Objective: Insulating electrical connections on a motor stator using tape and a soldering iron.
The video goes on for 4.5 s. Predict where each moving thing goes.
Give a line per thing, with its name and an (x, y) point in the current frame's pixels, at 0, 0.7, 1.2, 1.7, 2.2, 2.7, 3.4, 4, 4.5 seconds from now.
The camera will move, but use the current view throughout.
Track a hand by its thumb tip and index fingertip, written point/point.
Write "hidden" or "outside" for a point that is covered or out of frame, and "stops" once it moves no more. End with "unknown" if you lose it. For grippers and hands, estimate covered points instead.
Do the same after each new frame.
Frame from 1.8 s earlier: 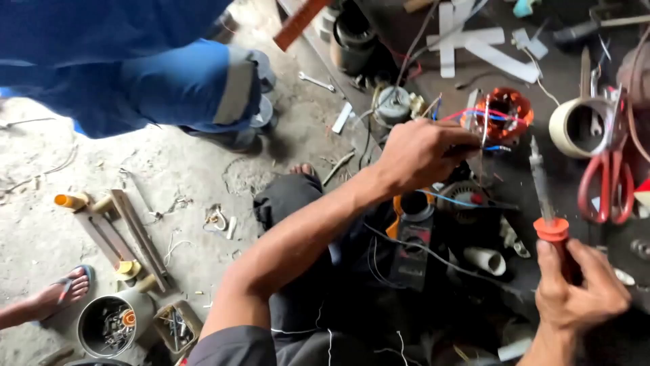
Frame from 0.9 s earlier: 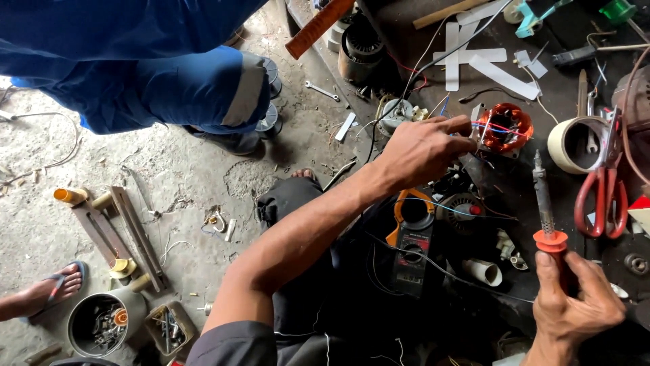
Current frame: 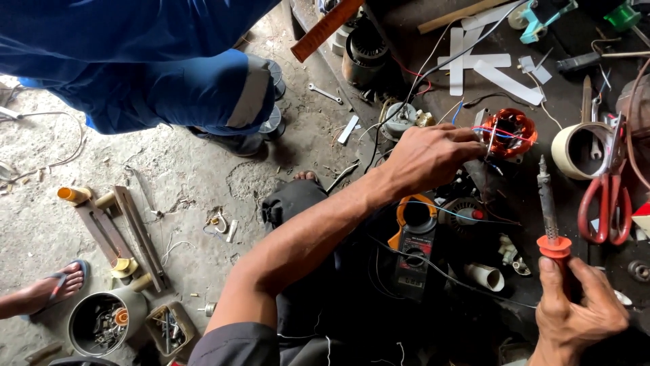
soldering iron with orange handle: (552, 236) (553, 236) (553, 235) (553, 235) (552, 238) (552, 236) (546, 240) (543, 237) (539, 235)
left hand: (455, 146)/(489, 149) (454, 150)/(495, 150) (461, 146)/(492, 152) (473, 151)/(499, 150) (476, 158)/(490, 159) (487, 157)/(497, 155) (498, 172)/(498, 176) (506, 171)/(502, 174) (498, 167)/(494, 174)
right hand: (549, 257)/(566, 261) (548, 255)/(563, 261) (550, 255)/(566, 260) (549, 256)/(566, 260) (550, 258)/(567, 259) (553, 256)/(564, 257) (547, 259)/(564, 261) (545, 254)/(560, 254) (545, 257)/(554, 256)

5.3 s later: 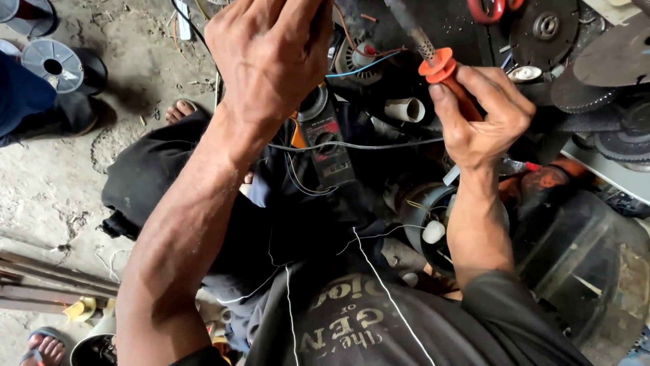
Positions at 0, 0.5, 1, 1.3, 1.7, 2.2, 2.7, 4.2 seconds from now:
soldering iron with orange handle: (430, 54) (430, 53) (427, 56) (426, 56) (427, 54) (428, 55) (430, 55) (453, 47)
left hand: outside outside outside outside outside/(325, 0) outside outside (263, 9)/outside
right hand: (437, 81)/(453, 70) (439, 82)/(453, 68) (435, 82)/(451, 70) (433, 81)/(451, 68) (434, 80)/(451, 69) (434, 83)/(449, 71) (436, 83)/(451, 66) (458, 83)/(473, 68)

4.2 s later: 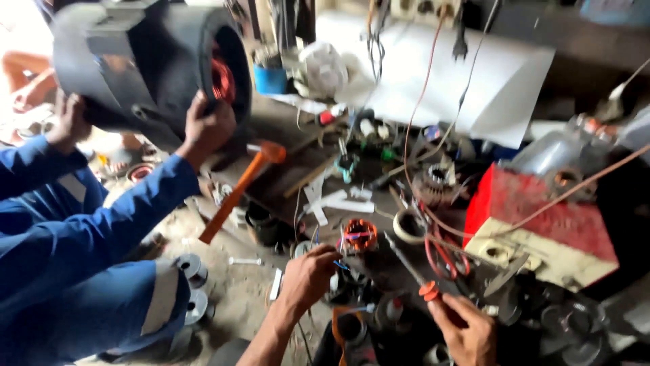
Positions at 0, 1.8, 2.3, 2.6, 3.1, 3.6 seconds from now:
soldering iron with orange handle: (424, 285) hidden hidden hidden (287, 334) (291, 334)
left hand: (329, 264)/(341, 260) (218, 254)/(195, 247) (242, 261)/(219, 244) (241, 263)/(216, 244) (237, 267)/(209, 246) (238, 264)/(206, 245)

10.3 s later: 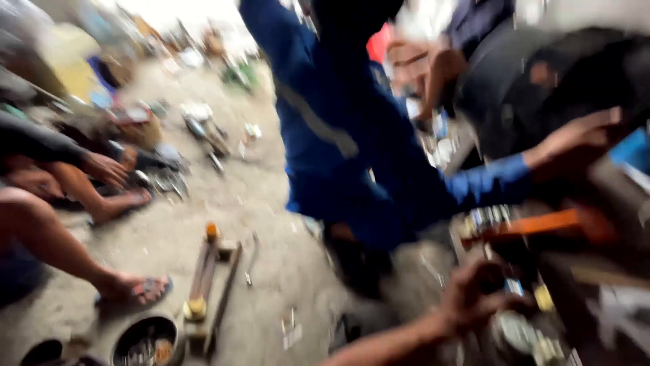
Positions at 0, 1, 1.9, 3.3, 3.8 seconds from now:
small blue spool of solder wire: hidden (501, 252) (522, 258) (648, 271) (648, 271)
left hand: (519, 302)/(508, 274) (507, 274)/(483, 241) (527, 272)/(508, 249) (607, 321)/(599, 313) outside/(646, 302)
right hand: (437, 331)/(437, 319) (420, 358)/(426, 362) (417, 353)/(417, 344) outside outside

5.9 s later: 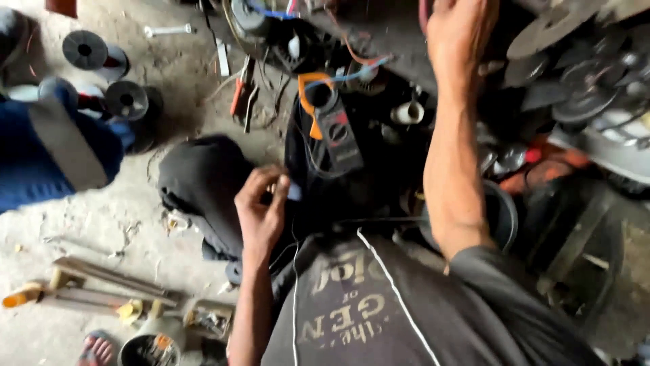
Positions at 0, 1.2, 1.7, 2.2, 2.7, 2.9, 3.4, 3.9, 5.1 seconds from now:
roll of masking tape: hidden (369, 104) (333, 120) (335, 140) (337, 141) (338, 137) outside (504, 22) (504, 22)
red-handled scissors: (425, 15) (397, 157) (396, 137) (377, 157) (374, 158) (379, 157) (498, 165) (503, 154) (356, 193)
left hand: (286, 177)/(288, 176) (358, 128)/(364, 116) (343, 154)/(346, 147) (336, 141)/(334, 132) (325, 128)/(325, 130) (333, 132)/(331, 125) (449, 6)/(441, 15) (429, 131)/(435, 121) (351, 115)/(353, 113)
right hand: (440, 4)/outside (380, 128)/(389, 136) (352, 144)/(379, 133) (344, 167)/(363, 158) (341, 162)/(360, 159) (346, 159)/(366, 157) (456, 133)/(483, 144) (487, 169)/(491, 161) (362, 143)/(367, 111)

